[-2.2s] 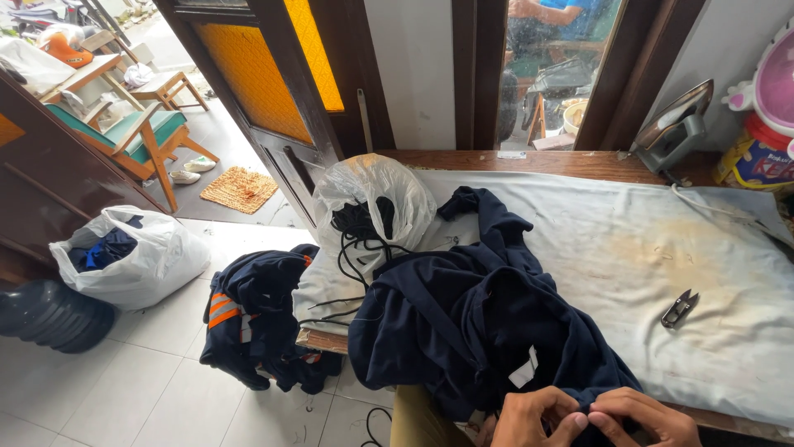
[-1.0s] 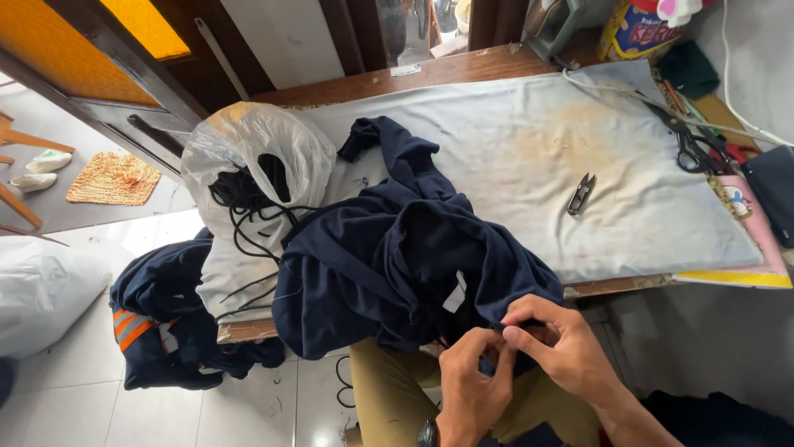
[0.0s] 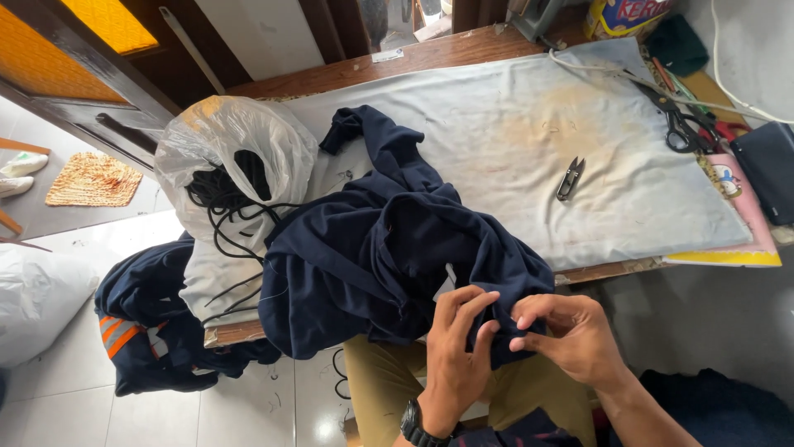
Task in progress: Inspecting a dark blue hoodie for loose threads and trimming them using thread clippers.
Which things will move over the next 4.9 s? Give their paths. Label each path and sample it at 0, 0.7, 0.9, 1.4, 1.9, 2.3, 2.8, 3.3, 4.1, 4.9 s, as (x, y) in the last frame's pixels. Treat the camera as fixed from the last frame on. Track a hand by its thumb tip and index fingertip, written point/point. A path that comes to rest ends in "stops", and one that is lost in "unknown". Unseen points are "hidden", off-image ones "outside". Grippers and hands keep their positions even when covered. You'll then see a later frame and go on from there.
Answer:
left hand: (489, 316)/(495, 294) (504, 323)/(504, 312) (499, 324)/(494, 314) (488, 324)/(491, 327) (496, 321)/(495, 324) (491, 324)/(494, 329) (492, 323)/(496, 329) (484, 325)/(496, 326) (484, 326)/(494, 330) (487, 322)/(490, 314)
right hand: (509, 346)/(523, 332) (512, 328)/(513, 322) (510, 333)/(503, 323) (503, 340)/(499, 332) (505, 335)/(502, 327) (510, 331)/(505, 318) (508, 329)/(501, 323) (503, 328)/(497, 318) (502, 337)/(498, 322) (499, 333)/(492, 323)

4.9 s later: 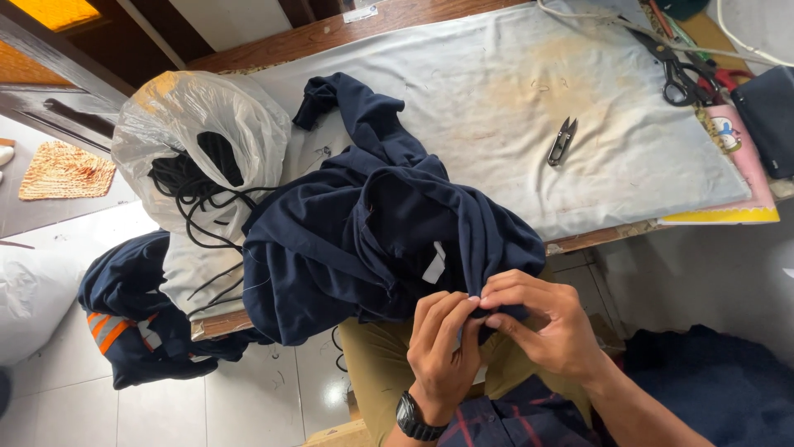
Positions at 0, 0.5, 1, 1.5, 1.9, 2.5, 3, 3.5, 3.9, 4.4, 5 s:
dark blue hoodie: (376, 232) (373, 235) (368, 240) (370, 246) (371, 246) (369, 245) (369, 246) (371, 249) (370, 244) (380, 245) (376, 242)
left hand: (473, 309)/(475, 300) (477, 303)/(481, 301) (470, 301)/(480, 292) (478, 298)/(481, 302) (472, 304)/(486, 298) (465, 307)/(474, 307) (480, 316)/(487, 314) (487, 323)/(486, 304) (474, 328)/(469, 325) (462, 338)/(456, 341) (448, 333)/(417, 338)
right hand: (486, 320)/(479, 309) (487, 311)/(478, 295) (492, 314)/(489, 297) (487, 309)/(481, 294) (493, 314)/(493, 305) (485, 315)/(485, 299) (491, 298)/(493, 299) (502, 301)/(505, 309) (531, 274)/(528, 279) (613, 209)/(593, 219) (640, 217)/(645, 211)

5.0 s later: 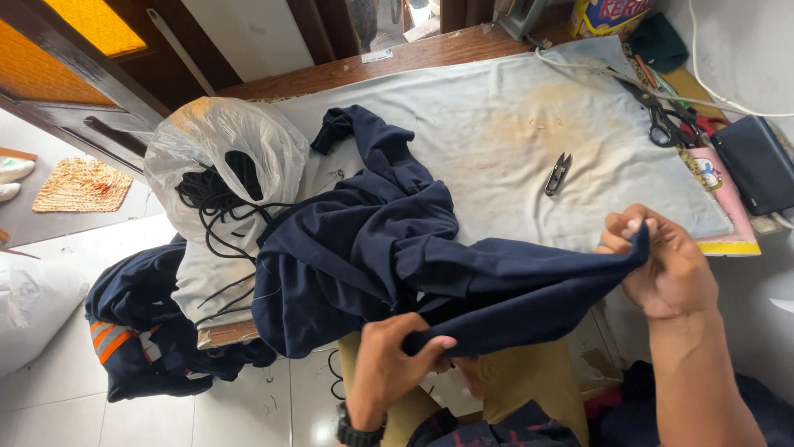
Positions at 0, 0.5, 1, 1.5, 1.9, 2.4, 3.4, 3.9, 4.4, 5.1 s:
dark blue hoodie: (391, 252) (408, 246) (402, 247) (406, 243) (407, 241) (406, 241) (405, 241) (407, 243) (425, 251) (377, 250)
left hand: (456, 340)/(425, 344) (290, 323)/(287, 361) (505, 320)/(497, 305) (501, 315)/(497, 307) (499, 317)/(500, 304) (479, 301)/(484, 307) (462, 310)/(458, 316) (434, 317)/(444, 294) (320, 241)/(312, 258) (493, 287)/(496, 273)
right hand: (632, 239)/(636, 232) (751, 207)/(735, 215) (507, 302)/(508, 306) (497, 314)/(502, 313) (508, 322)/(504, 318) (492, 312)/(492, 308) (570, 303)/(561, 302) (576, 272)/(562, 267) (707, 224)/(692, 221) (511, 298)/(502, 280)

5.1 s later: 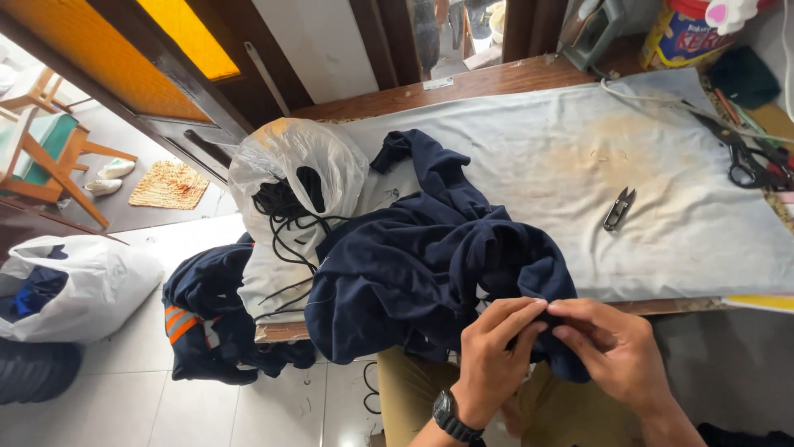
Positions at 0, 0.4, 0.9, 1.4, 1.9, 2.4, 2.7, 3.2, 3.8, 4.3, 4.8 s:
left hand: (541, 316)/(546, 303) (540, 314)/(548, 319) (550, 325)/(557, 333) (553, 323)/(564, 313) (560, 330)/(562, 331) (551, 332)/(552, 312) (536, 331)/(550, 320) (527, 329)/(538, 331) (530, 332)/(536, 332) (530, 331)/(535, 337) (530, 334)/(537, 327)
right hand: (558, 331)/(551, 311) (558, 327)/(557, 317) (564, 329)/(559, 317) (567, 326)/(568, 317) (565, 322)/(561, 314) (555, 323)/(554, 320) (550, 330)/(547, 316) (537, 334)/(533, 328) (545, 342)/(543, 326) (547, 336)/(541, 328) (549, 333)/(552, 313)

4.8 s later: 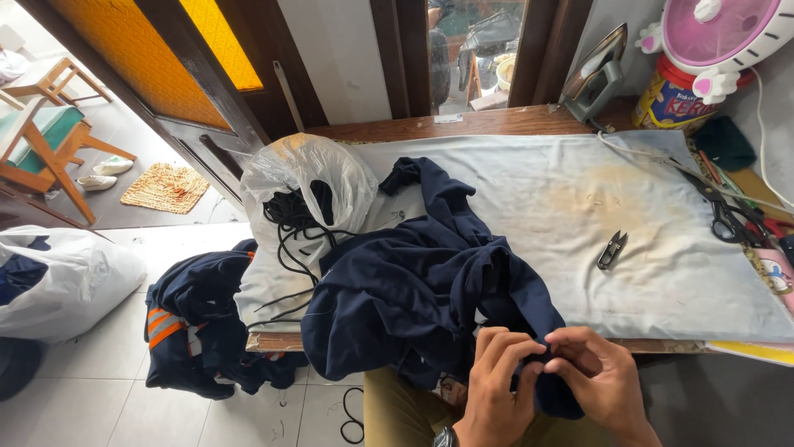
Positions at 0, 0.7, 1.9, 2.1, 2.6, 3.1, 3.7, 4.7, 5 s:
right hand: (548, 361)/(551, 343) (548, 367)/(540, 351) (551, 359)/(541, 349) (551, 360)/(538, 353) (548, 361)/(541, 363) (551, 362)/(544, 363) (549, 359)/(537, 356) (548, 359)/(535, 359) (548, 357)/(539, 363)

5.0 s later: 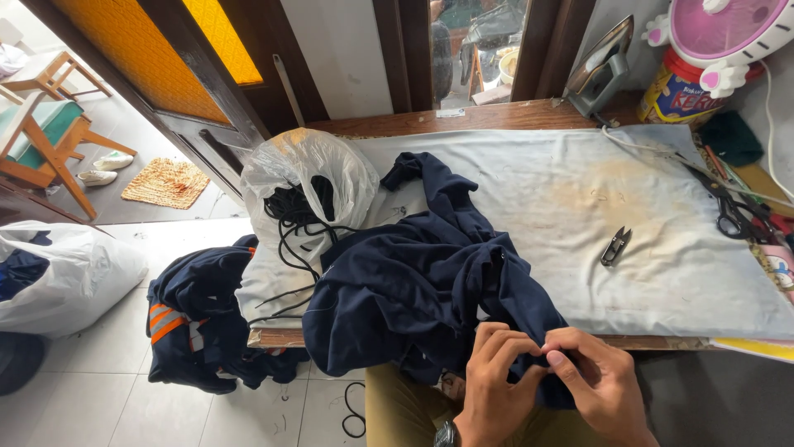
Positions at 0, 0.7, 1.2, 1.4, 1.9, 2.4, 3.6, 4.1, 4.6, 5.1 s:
dark blue hoodie: (429, 283) (432, 282) (431, 280) (430, 279) (438, 279) (441, 279) (445, 278) (449, 279) (447, 281) (448, 286)
left hand: (541, 355)/(537, 354) (536, 361)/(544, 352) (533, 345)/(534, 344) (530, 343)/(532, 341) (536, 342)/(533, 343) (529, 350)/(516, 353) (546, 363)/(536, 360) (549, 386)/(536, 378) (526, 374)/(520, 371) (497, 404)/(477, 403)
right hand: (553, 352)/(544, 358) (556, 355)/(553, 363) (540, 358)/(534, 340) (539, 358)/(536, 344) (551, 351)/(545, 333) (538, 366)/(538, 338) (551, 355)/(532, 341) (539, 366)/(542, 372) (553, 346)/(556, 355) (637, 308)/(633, 316)

